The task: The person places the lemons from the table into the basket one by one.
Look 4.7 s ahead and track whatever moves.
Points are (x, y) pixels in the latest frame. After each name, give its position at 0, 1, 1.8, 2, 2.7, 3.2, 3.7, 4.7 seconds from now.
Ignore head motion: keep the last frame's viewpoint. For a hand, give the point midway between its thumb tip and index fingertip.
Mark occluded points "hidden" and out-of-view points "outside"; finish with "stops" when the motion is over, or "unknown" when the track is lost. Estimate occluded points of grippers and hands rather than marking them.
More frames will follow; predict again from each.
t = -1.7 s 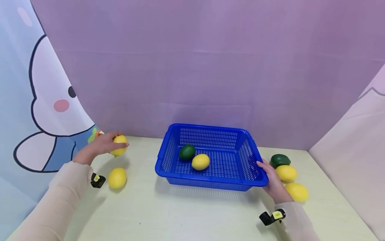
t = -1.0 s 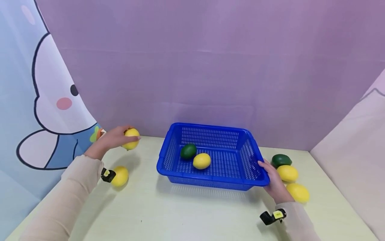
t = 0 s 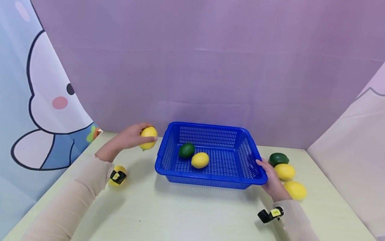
yellow lemon: (148, 138) (171, 146) (182, 155) (183, 157) (184, 161) (183, 163) (183, 166) (179, 164)
left hand: (154, 135) (178, 143) (188, 153) (189, 155) (190, 161) (188, 167) (187, 168) (183, 156)

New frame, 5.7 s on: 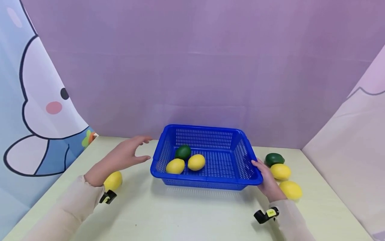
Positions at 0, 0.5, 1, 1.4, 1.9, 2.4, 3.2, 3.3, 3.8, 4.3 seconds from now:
yellow lemon: (113, 180) (113, 180) (113, 180) (113, 180) (116, 179) (116, 179) (121, 165) (122, 164) (131, 154) (140, 148)
left hand: (150, 149) (132, 160) (122, 174) (118, 181) (119, 183) (119, 184) (126, 171) (127, 168) (136, 157) (145, 149)

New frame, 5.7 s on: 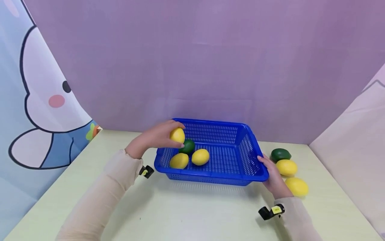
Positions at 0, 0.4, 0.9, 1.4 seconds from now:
yellow lemon: (177, 137) (184, 134) (193, 134) hidden
left hand: (183, 138) (190, 135) (199, 135) unknown

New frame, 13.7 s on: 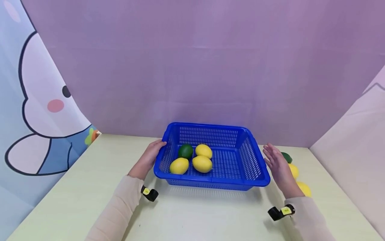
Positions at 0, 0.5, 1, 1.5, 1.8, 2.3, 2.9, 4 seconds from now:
yellow lemon: (304, 189) (304, 189) (304, 189) (304, 189) (304, 189) (304, 189) (295, 189) (292, 181)
right hand: (270, 146) (276, 146) (286, 149) (285, 163) (289, 173) (291, 186) (292, 191) (288, 182)

